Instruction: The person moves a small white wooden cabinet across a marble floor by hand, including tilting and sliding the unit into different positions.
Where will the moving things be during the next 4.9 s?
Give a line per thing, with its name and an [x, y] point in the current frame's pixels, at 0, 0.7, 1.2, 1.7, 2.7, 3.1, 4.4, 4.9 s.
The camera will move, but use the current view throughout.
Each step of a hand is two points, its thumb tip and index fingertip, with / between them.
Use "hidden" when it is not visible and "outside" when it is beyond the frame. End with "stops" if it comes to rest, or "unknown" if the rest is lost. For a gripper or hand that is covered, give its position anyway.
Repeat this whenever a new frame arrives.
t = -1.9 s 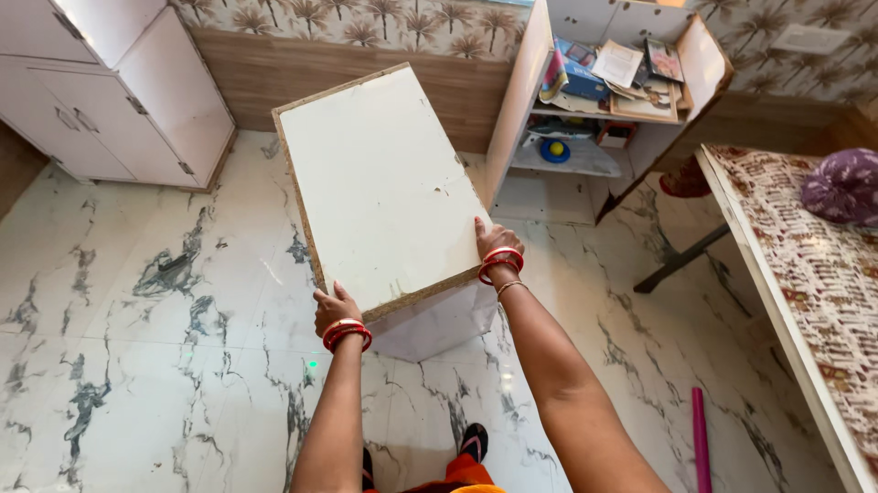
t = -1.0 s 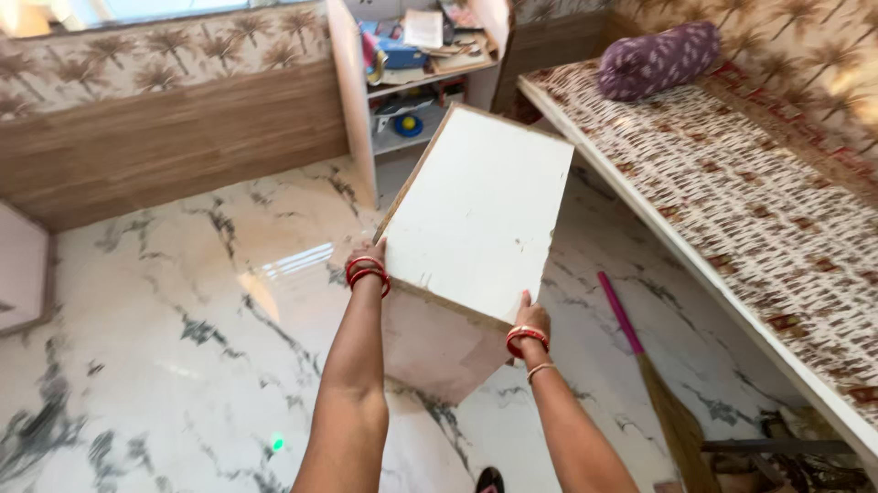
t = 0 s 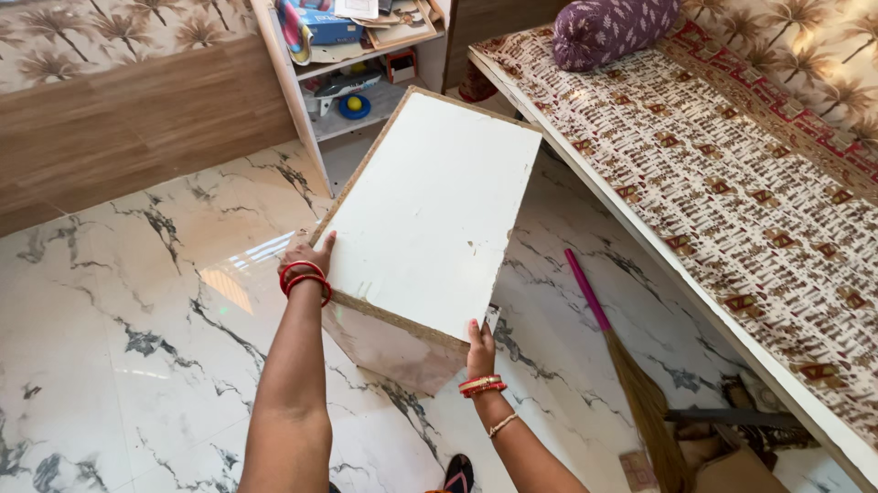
small white wooden cabinet: [425, 233] [412, 262] [418, 287] [419, 288] [387, 310] [490, 394] [502, 402] [499, 431]
left hand: [335, 233]/[306, 256] [331, 323]/[316, 352] [395, 370]/[349, 360] [449, 407]/[418, 342] [345, 448]/[337, 370] [365, 488]/[398, 410] [396, 349]/[371, 356] [382, 431]/[353, 448]
right hand: [476, 322]/[469, 315] [510, 319]/[496, 315] [541, 293]/[522, 290] [540, 307]/[529, 304] [483, 397]/[479, 398] outside [579, 458]/[554, 480] [599, 442]/[590, 467]

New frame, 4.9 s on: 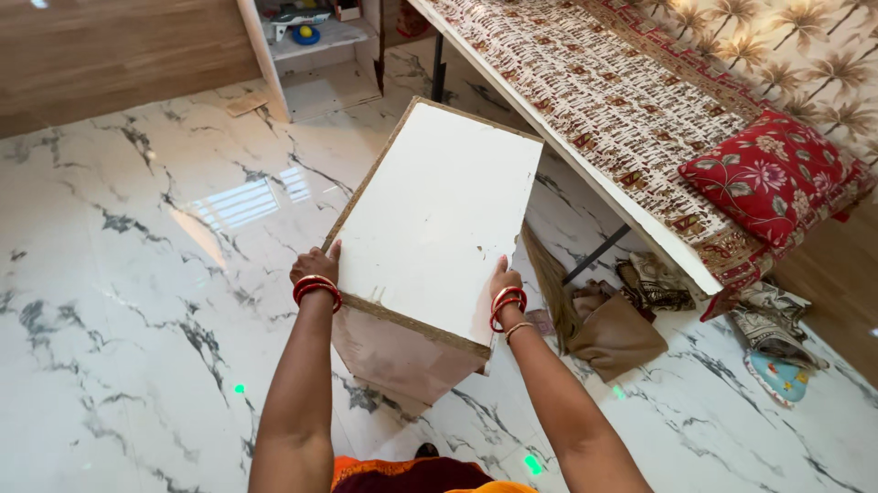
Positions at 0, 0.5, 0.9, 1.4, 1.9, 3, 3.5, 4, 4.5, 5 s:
small white wooden cabinet: [431, 246] [457, 280] [460, 271] [456, 283] [476, 295] [536, 294] [525, 308] [523, 318] [579, 323] [566, 333]
left hand: [340, 240]/[320, 262] [365, 307]/[358, 319] [428, 386]/[422, 381] [518, 318]/[476, 300] [528, 346]/[492, 328] [592, 386]/[542, 375] [559, 447]/[538, 438] [546, 444]/[530, 447] [631, 382]/[609, 401] [560, 428]/[520, 453]
right hand: [504, 252]/[503, 279] [525, 250]/[530, 249] [530, 255]/[527, 274] [505, 280]/[498, 297] [521, 307]/[524, 327] [593, 303]/[572, 297] [576, 408]/[562, 416] [574, 409]/[566, 432] [631, 358]/[636, 396] [638, 378]/[641, 400]

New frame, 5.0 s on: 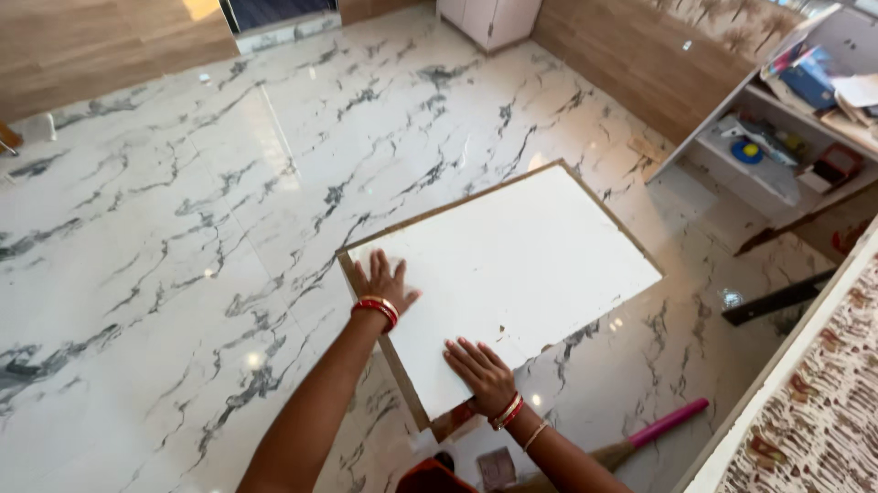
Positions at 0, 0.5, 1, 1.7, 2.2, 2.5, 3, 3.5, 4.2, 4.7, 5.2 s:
small white wooden cabinet: [501, 285] [521, 294] [535, 282] [509, 260] [439, 270] [411, 260] [378, 298] [378, 284] [357, 299] [286, 305] [274, 305]
left hand: [419, 292]/[400, 258] [437, 256]/[413, 251] [463, 244]/[439, 247] [415, 247]/[397, 258] [342, 346]/[329, 347] [330, 363]/[317, 364] [308, 356]/[299, 353] [294, 357]/[296, 358] [232, 367]/[250, 374] [126, 337]/[135, 354] [125, 329]/[139, 343]
right hand: [472, 375]/[448, 352] [518, 398]/[516, 343] [544, 375]/[548, 384] [537, 363]/[530, 392] [512, 365]/[514, 386] [504, 340]/[507, 360] [456, 291]/[479, 309] [472, 305]/[481, 323] [453, 370]/[438, 370] [315, 420]/[318, 402] [317, 411]/[324, 390]

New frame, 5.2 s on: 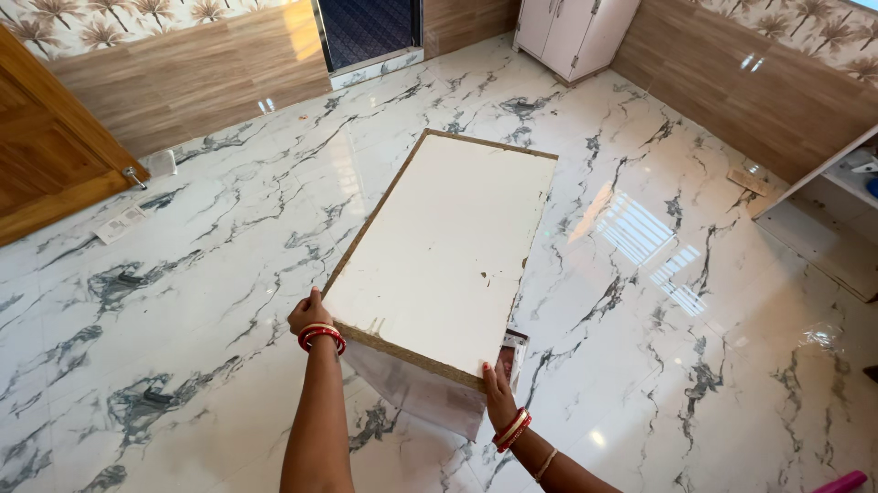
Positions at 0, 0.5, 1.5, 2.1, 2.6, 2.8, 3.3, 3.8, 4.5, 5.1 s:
small white wooden cabinet: [439, 271] [450, 264] [438, 295] [471, 271] [472, 247] [481, 250] [461, 229] [457, 225] [441, 218] [398, 218]
left hand: [315, 288]/[322, 303] [416, 298]/[364, 286] [374, 343]/[331, 336] [418, 304]/[388, 329] [492, 225]/[467, 246] [497, 229]/[475, 246] [491, 233]/[504, 265] [531, 233]/[542, 248] [512, 229]/[518, 245] [407, 177]/[408, 185]
right hand: [487, 367]/[484, 352] [492, 374]/[493, 375] [541, 229]/[527, 201] [562, 209]/[531, 199] [518, 190]/[506, 195] [458, 166]/[441, 162] [412, 162]/[407, 167] [407, 167]/[406, 176] [377, 160]/[386, 158] [265, 168]/[273, 166]

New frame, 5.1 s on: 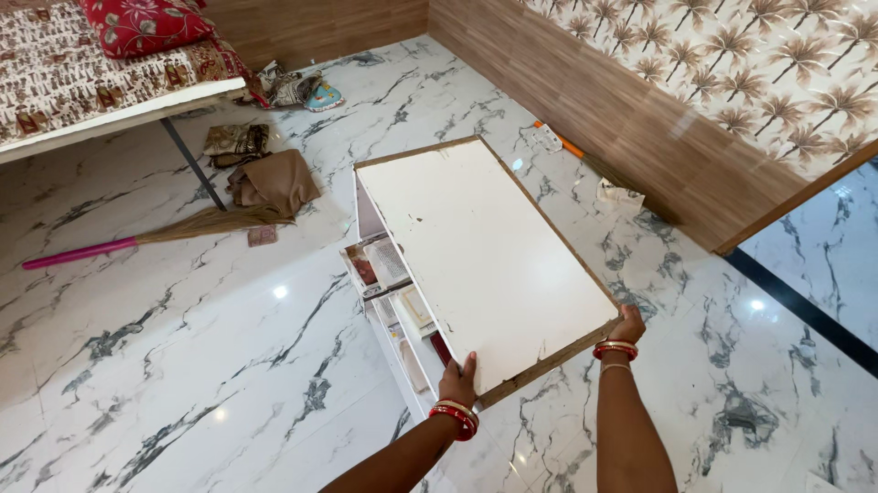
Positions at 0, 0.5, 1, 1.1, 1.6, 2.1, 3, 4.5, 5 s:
small white wooden cabinet: [473, 271] [473, 287] [473, 273] [473, 271] [487, 260] [465, 232] [483, 254] [510, 227] [539, 192]
left hand: [473, 354]/[470, 373] [476, 374]/[470, 378] [347, 281]/[345, 275] [344, 259]/[341, 243] [389, 204]/[404, 194] [383, 211]/[396, 206] [504, 197]/[528, 191] [539, 188]/[529, 193] [520, 148]/[509, 158]
right hand: [628, 297]/[624, 309] [594, 307]/[633, 296] [488, 346]/[502, 322] [495, 357]/[503, 328] [487, 367]/[508, 345] [455, 371]/[461, 387] [425, 271]/[425, 276] [451, 245]/[429, 259] [506, 238]/[489, 262]

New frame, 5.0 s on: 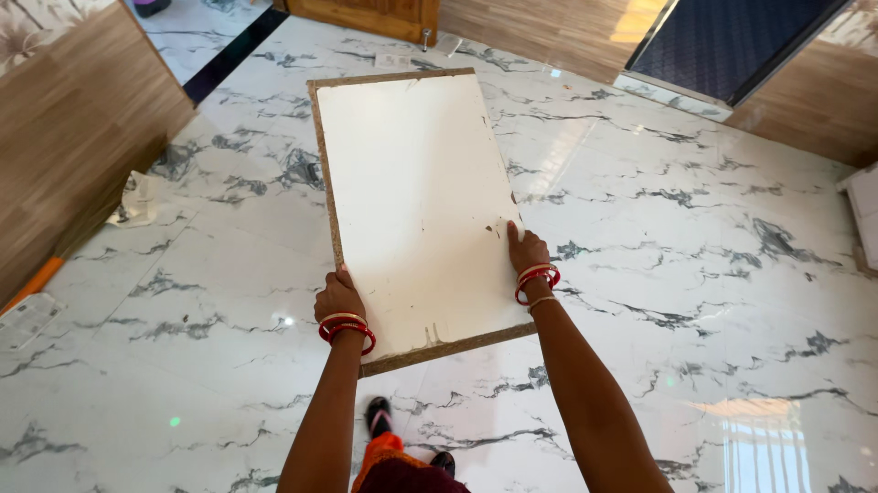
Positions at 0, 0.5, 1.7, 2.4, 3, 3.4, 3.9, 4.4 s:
small white wooden cabinet: [418, 212] [409, 217] [433, 240] [440, 184] [413, 160] [429, 181] [404, 224] [394, 247]
left hand: [342, 265]/[343, 286] [336, 269]/[334, 289] [444, 262]/[389, 284] [411, 249]/[392, 279] [402, 135]/[401, 164] [425, 143]/[451, 167] [444, 198]/[452, 210] [442, 227]/[461, 245]
right hand: [509, 223]/[520, 242] [486, 195]/[496, 216] [481, 180]/[494, 179] [438, 72]/[427, 73] [368, 84]/[355, 88] [310, 130]/[278, 127] [295, 178]/[284, 178] [280, 185]/[274, 186]

